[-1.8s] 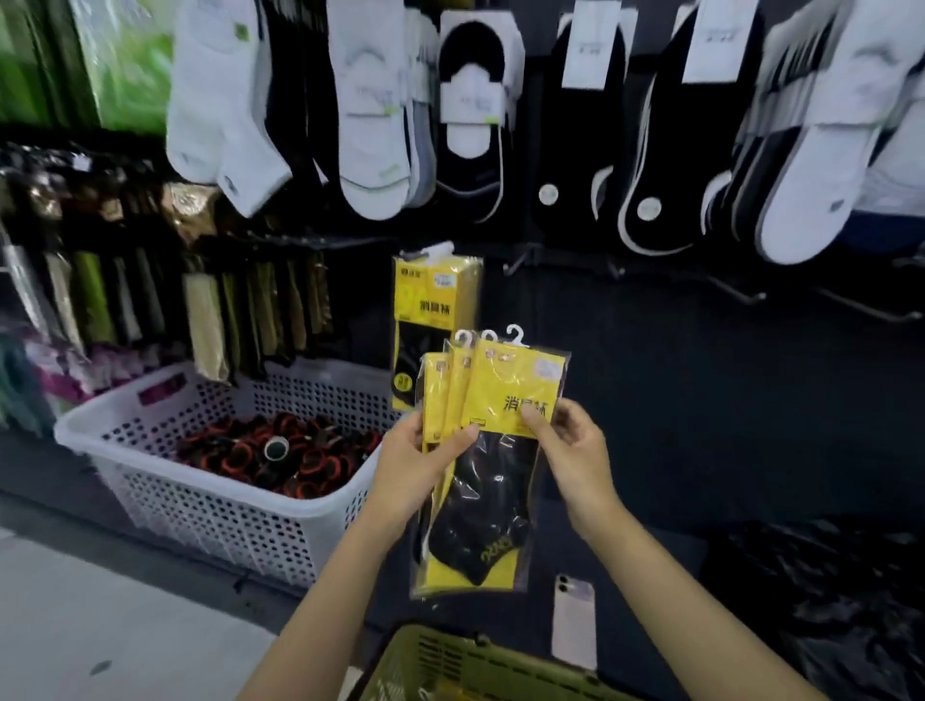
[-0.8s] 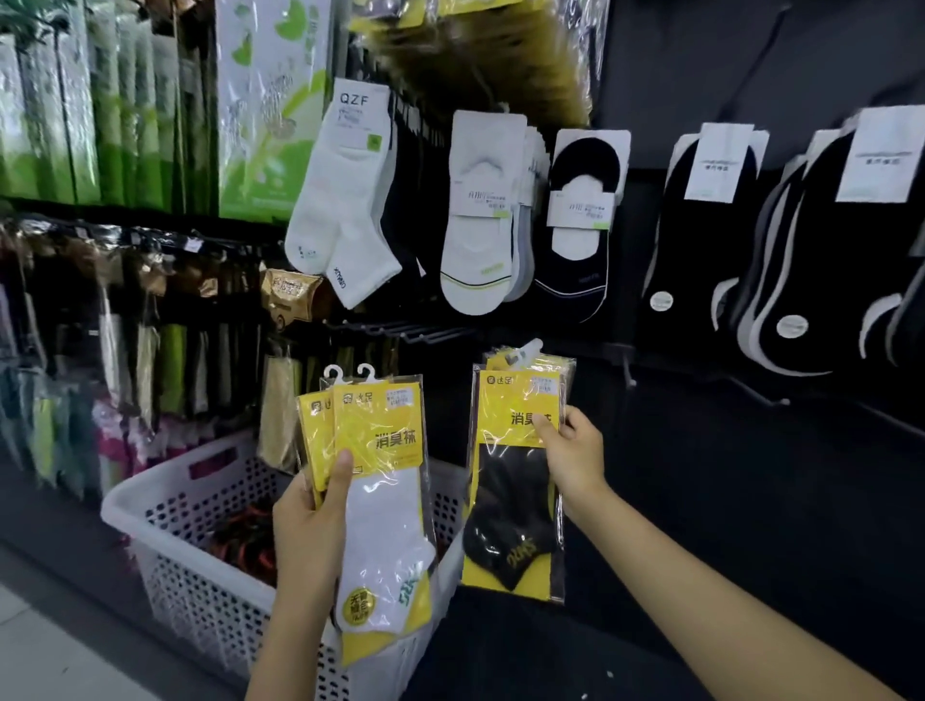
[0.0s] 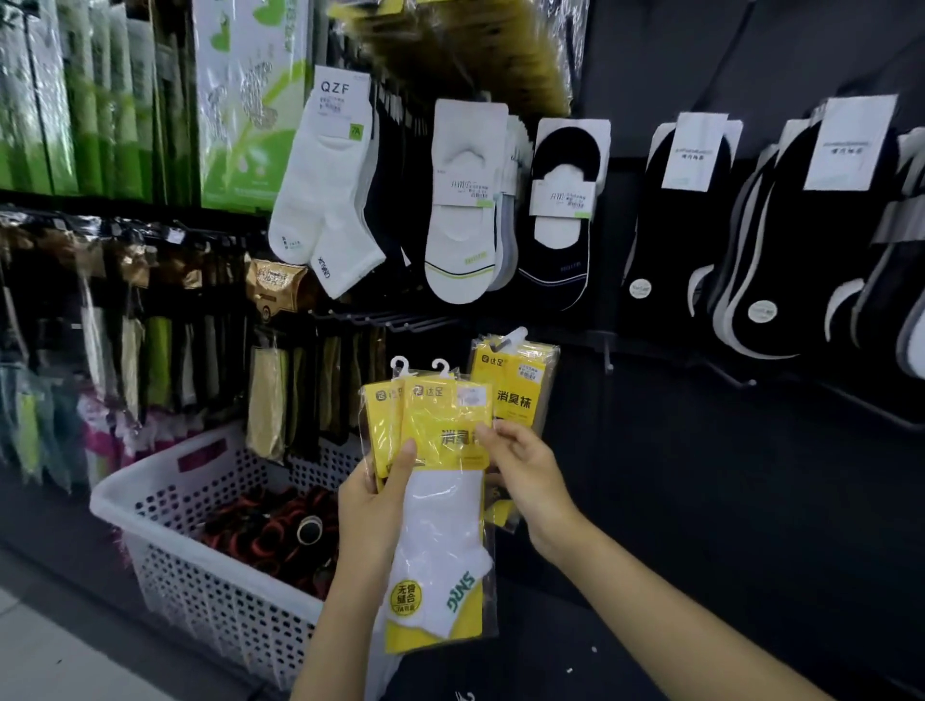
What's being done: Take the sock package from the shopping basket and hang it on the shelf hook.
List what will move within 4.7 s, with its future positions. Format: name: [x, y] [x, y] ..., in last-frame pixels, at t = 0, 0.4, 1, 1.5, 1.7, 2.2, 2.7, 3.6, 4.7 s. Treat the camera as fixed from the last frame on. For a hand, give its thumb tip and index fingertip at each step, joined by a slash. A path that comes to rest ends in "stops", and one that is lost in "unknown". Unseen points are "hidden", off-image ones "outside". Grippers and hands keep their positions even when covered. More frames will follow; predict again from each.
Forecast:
white sock package with green logo: [441, 513] [485, 515] [494, 466] [502, 433] [500, 432] [500, 432] hidden hidden hidden
black sock package with red logo: [382, 431] [410, 497] [374, 500] [394, 504] [421, 506] [494, 494] [496, 460] [491, 431] [491, 431]
left hand: [414, 442]/[423, 441] [392, 436]/[415, 452] [344, 438]/[357, 453] [368, 441]/[385, 447] [395, 443]/[414, 440] [447, 446]/[462, 429] [447, 464]/[457, 450] outside outside
right hand: [478, 425]/[476, 426] [514, 434]/[508, 435] [516, 394]/[514, 395] [532, 413]/[554, 418] [501, 422]/[501, 427] [522, 422]/[513, 418] [516, 395]/[511, 408] outside outside

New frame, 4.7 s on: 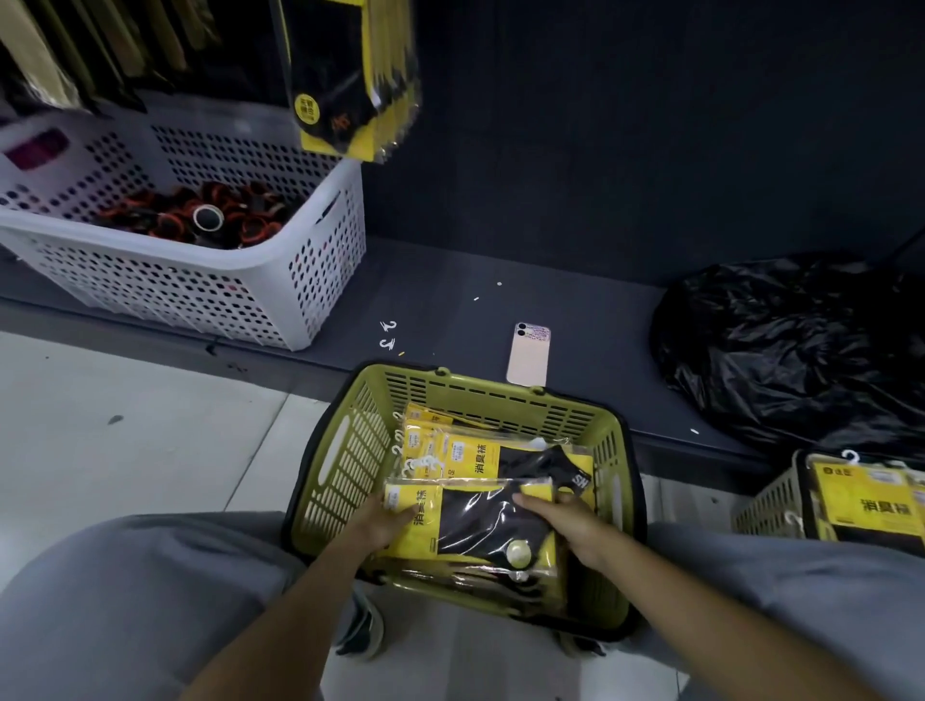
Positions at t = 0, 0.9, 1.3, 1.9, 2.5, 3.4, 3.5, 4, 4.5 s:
black sock package: [470, 523] [377, 149] [263, 95] [278, 9] outside outside outside hidden hidden
gray sock package: hidden hidden [225, 96] [157, 127] [151, 138] [315, 122] [330, 88] [321, 46] [294, 3]
gray sock package: hidden hidden hidden hidden hidden [199, 156] [190, 154] [204, 160] [250, 165]
left hand: [418, 505]/[404, 497] [376, 172]/[379, 173] [300, 138]/[287, 116] [83, 58]/[143, 121] [78, 69]/[100, 132] [68, 48]/[96, 85] [59, 48]/[79, 85] [74, 51]/[100, 68] [136, 60]/[176, 81]
right hand: [507, 499]/[530, 497] [490, 237]/[498, 228] [348, 78]/[350, 85] outside outside/[369, 15] [341, 25]/[334, 40] outside outside [296, 52]/[295, 79]

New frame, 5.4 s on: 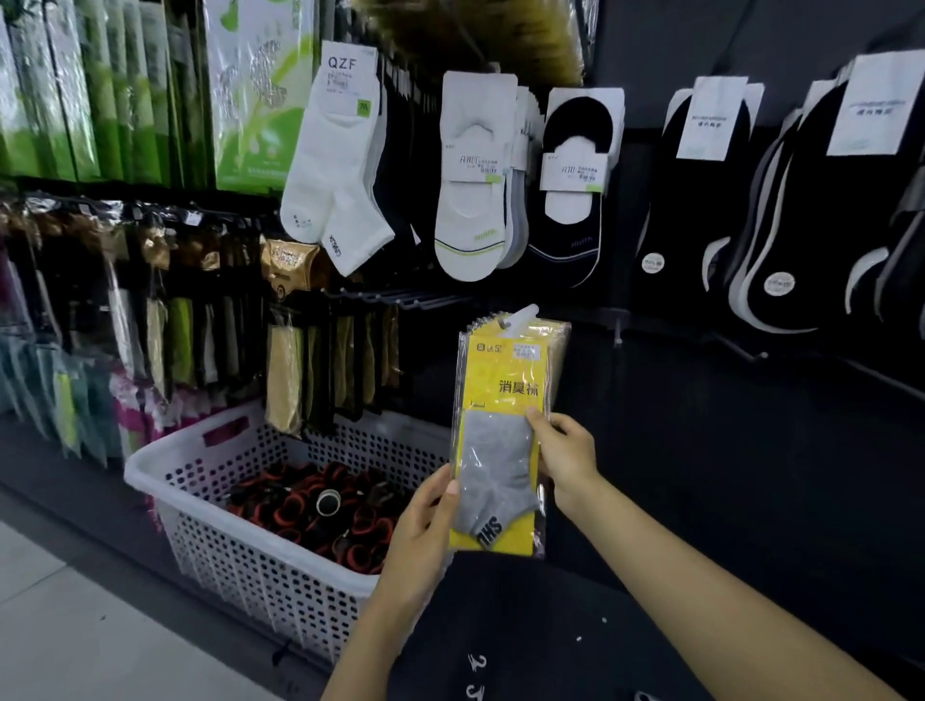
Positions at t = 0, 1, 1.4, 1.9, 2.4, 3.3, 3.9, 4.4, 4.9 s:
gray sock package: [500, 445] [485, 410] [485, 410] [485, 410] [485, 410] hidden hidden hidden hidden
black sock package: hidden outside outside outside [577, 539] [496, 442] [511, 401] [512, 382] [512, 382]
black sock package: hidden hidden hidden hidden hidden [380, 496] [373, 496] [433, 505] [517, 472]
left hand: [457, 483]/[459, 459] outside outside outside [554, 554]/[522, 539] [353, 462]/[341, 505] [339, 466]/[346, 497] [409, 469]/[410, 495] [346, 458]/[355, 493]
right hand: [528, 407]/[524, 424] outside outside outside [680, 590]/[683, 553] [520, 377]/[516, 374] [536, 371]/[544, 384] [459, 434]/[465, 426] [548, 415]/[537, 419]

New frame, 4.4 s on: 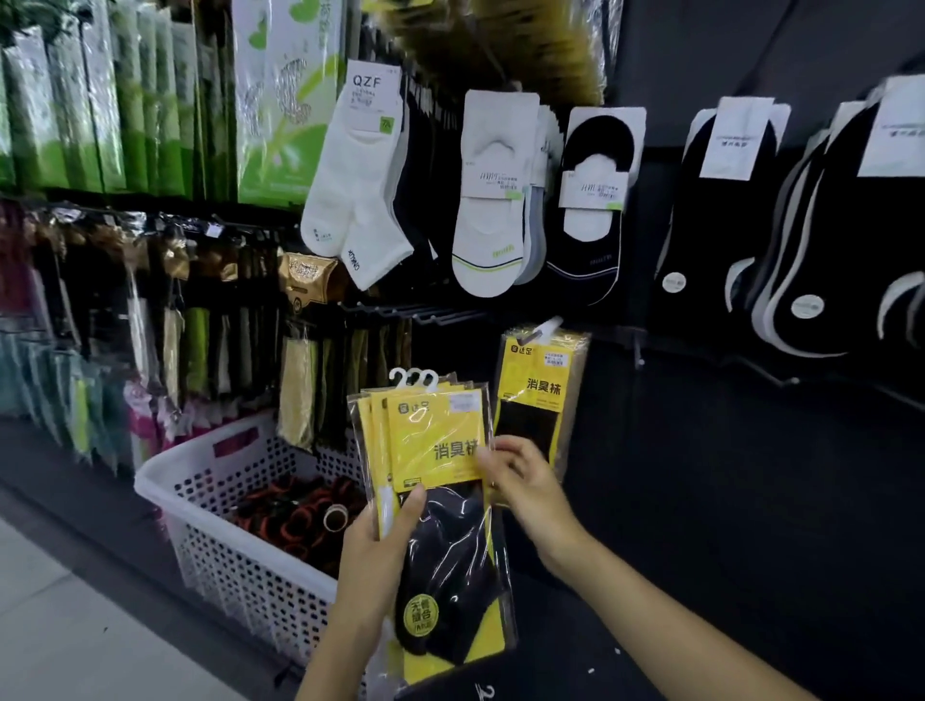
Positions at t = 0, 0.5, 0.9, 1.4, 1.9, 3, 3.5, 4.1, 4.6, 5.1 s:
black sock package: [448, 528] [533, 495] [525, 448] [524, 428] [532, 376] hidden hidden hidden hidden hidden
plain white sock package: hidden [401, 518] [397, 515] [414, 519] [488, 533] [521, 433] [532, 365] hidden hidden hidden
white sock package with green logo: hidden hidden hidden hidden [411, 512] [410, 510] [500, 504] [521, 450] [507, 442] [507, 442]
left hand: [425, 490]/[423, 516] [360, 477]/[368, 514] [354, 469]/[355, 499] [374, 473]/[384, 520] [398, 474]/[396, 526] [377, 471]/[367, 527] [453, 483]/[477, 485] [485, 444]/[488, 435] [517, 594]/[500, 573] outside
right hand: [475, 454]/[481, 446] [566, 437]/[554, 440] [554, 392]/[553, 391] [551, 438]/[560, 445] [514, 461]/[508, 456] [558, 454]/[560, 463] [522, 455]/[512, 452] [541, 415]/[537, 431] [610, 619]/[606, 605] outside

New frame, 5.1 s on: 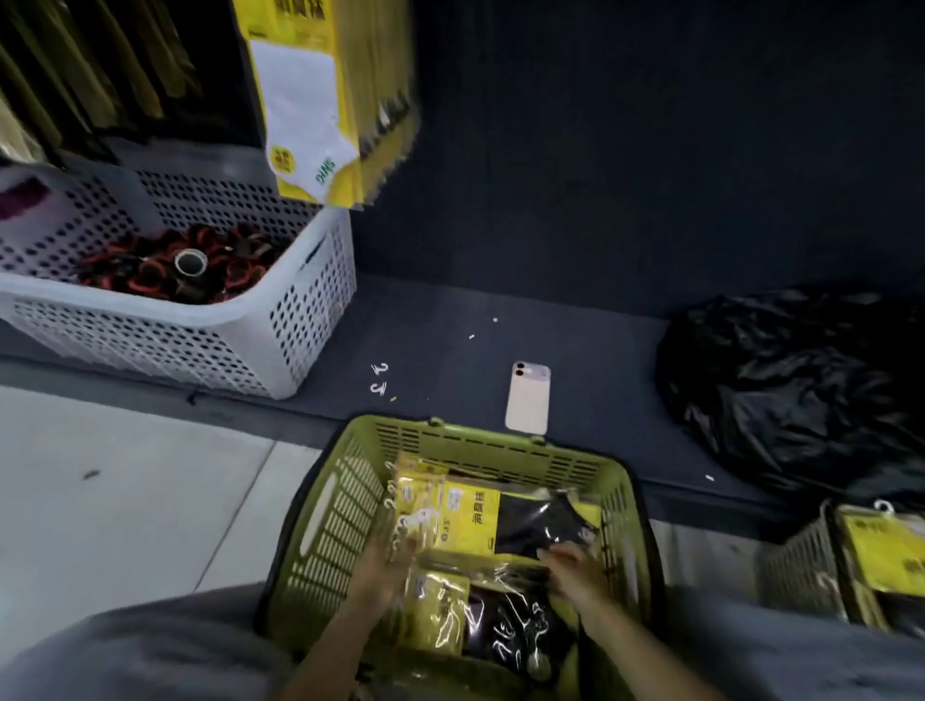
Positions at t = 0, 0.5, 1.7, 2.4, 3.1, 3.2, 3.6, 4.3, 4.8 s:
black sock package with white logo: [506, 523] [504, 525] [441, 297] [346, 189] [307, 84] [311, 83] outside outside hidden
black sock package: hidden hidden hidden outside outside outside outside outside [179, 10]
left hand: [418, 534]/[408, 520] [438, 529]/[430, 537] [411, 297]/[404, 288] [138, 61]/[138, 164] outside/[0, 132] outside/[21, 136] [90, 30]/[119, 128] outside outside/[11, 149]
right hand: [535, 559]/[542, 557] [546, 540]/[577, 540] [504, 343]/[530, 327] [364, 67]/[352, 52] outside/[337, 43] [348, 28]/[370, 56] [173, 5]/[210, 21] outside [314, 17]/[351, 35]

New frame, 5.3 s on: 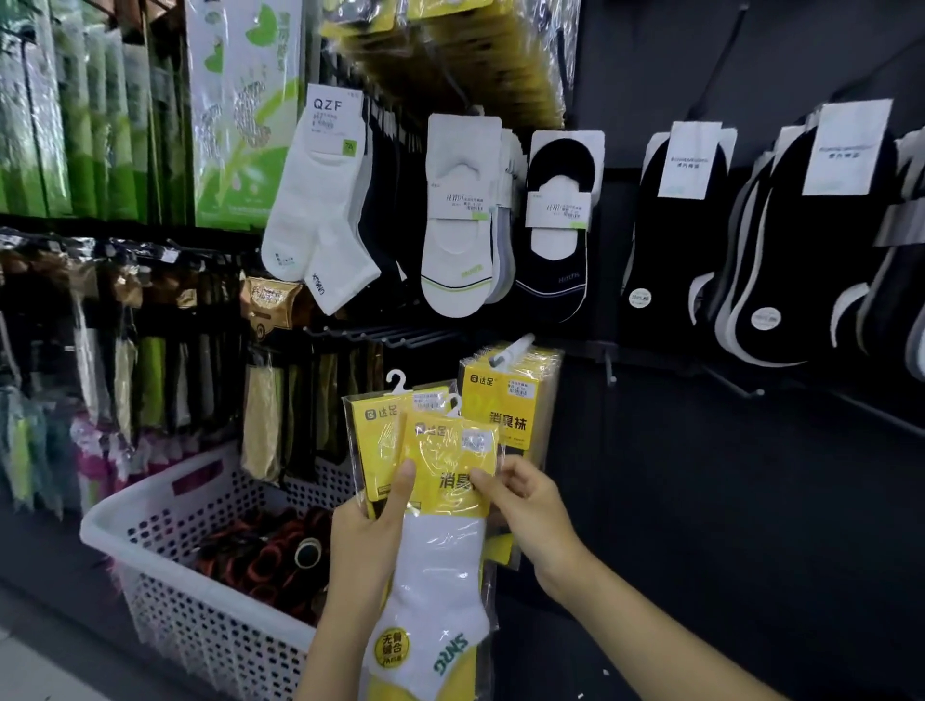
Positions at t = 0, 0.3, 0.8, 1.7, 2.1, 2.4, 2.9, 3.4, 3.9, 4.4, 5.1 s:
white sock package with green logo: [434, 556] [481, 536] [492, 488] [502, 396] hidden hidden hidden hidden hidden hidden hidden
black sock package: [376, 455] [405, 493] [373, 505] [458, 547] [497, 499] [488, 482] [483, 488] stops
left hand: [415, 467]/[407, 532] [408, 464]/[387, 522] [352, 457]/[331, 518] [446, 475]/[446, 526] [446, 474]/[453, 453] [440, 492]/[445, 473] [492, 643]/[476, 615] outside outside outside outside/[632, 697]
right hand: [471, 472]/[477, 479] [516, 452]/[512, 456] [525, 408]/[525, 414] [485, 488]/[473, 483] [523, 442]/[514, 444] [509, 444]/[508, 461] [595, 674]/[588, 652] outside outside outside outside

